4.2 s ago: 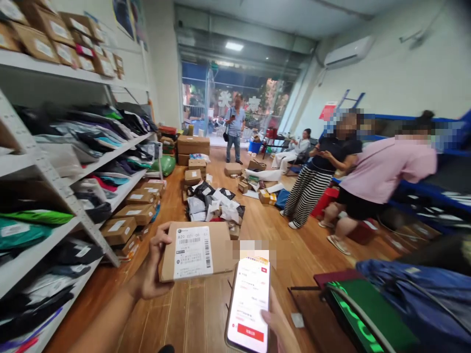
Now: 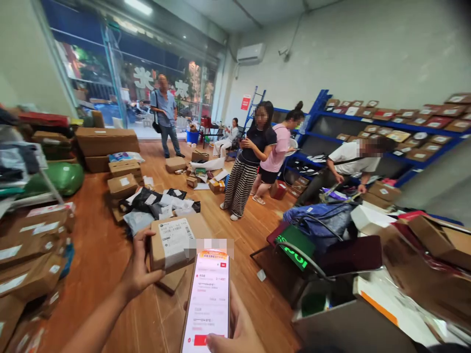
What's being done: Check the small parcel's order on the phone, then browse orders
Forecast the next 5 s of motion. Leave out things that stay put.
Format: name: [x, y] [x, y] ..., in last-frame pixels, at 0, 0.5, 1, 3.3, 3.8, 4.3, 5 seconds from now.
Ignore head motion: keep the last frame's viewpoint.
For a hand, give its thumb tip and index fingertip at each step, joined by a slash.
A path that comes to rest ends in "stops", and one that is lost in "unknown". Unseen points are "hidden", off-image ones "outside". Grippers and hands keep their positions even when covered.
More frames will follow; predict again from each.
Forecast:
small cardboard parcel with white label: [179, 241] [242, 178] [240, 155] hidden hidden hidden hidden
smartphone: [208, 302] [266, 214] hidden [262, 161] [251, 159] stops
left hand: [166, 262]/[155, 231] [237, 180]/[227, 174] [244, 157]/[234, 150] unknown
right hand: [209, 344]/[212, 272] [274, 203]/[265, 206] unknown

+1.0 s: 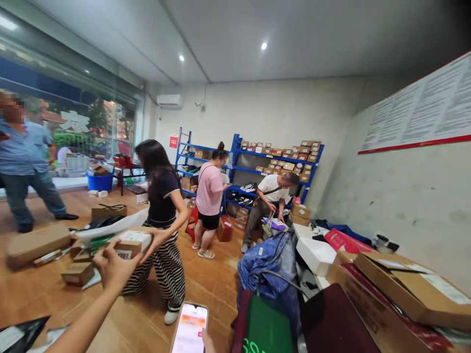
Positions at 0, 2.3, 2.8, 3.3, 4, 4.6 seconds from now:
smartphone: hidden [186, 235] [164, 239] [159, 239] [163, 241] [163, 243]

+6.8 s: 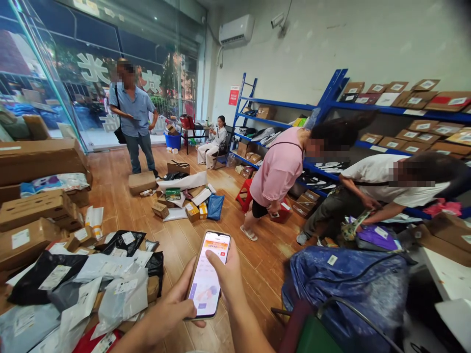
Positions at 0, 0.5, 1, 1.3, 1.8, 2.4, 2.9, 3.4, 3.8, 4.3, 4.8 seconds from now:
smartphone: [208, 275] [207, 279] [200, 277] [203, 276] [203, 278] [205, 283] [206, 290] [203, 289] [199, 278] stops
left hand: [193, 313]/[197, 256] [190, 316]/[195, 258] [187, 303]/[185, 253] [190, 305]/[185, 255] [190, 304]/[189, 253] [191, 313]/[197, 260] [191, 317]/[196, 263] [187, 322]/[191, 259] [189, 313]/[182, 252] [188, 297]/[187, 251] [190, 306]/[193, 252]
right hand: [207, 249]/[216, 240] [205, 251]/[214, 241] [213, 285]/[206, 254] [219, 252]/[209, 257] [224, 253]/[212, 252] [217, 251]/[214, 246] [222, 253]/[221, 245] [219, 261]/[214, 251] [210, 289]/[206, 257] [205, 292]/[207, 259] [207, 293]/[208, 260]

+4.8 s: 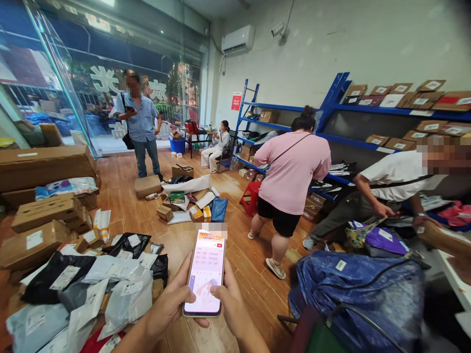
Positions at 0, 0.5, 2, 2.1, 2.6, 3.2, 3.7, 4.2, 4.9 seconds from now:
left hand: [197, 298]/[198, 249] [198, 297]/[190, 250] [196, 305]/[192, 248] [196, 304]/[192, 248] [197, 307]/[194, 248] [196, 308]/[192, 250] [201, 305]/[192, 248] [193, 310]/[193, 251] [191, 303]/[187, 250]
right hand: [212, 288]/[212, 257] [209, 289]/[212, 256] [220, 282]/[213, 255] [219, 281]/[213, 256] [217, 284]/[212, 255] [216, 295]/[213, 257] [216, 281]/[213, 255] [228, 250]/[214, 248] [220, 253]/[208, 250]

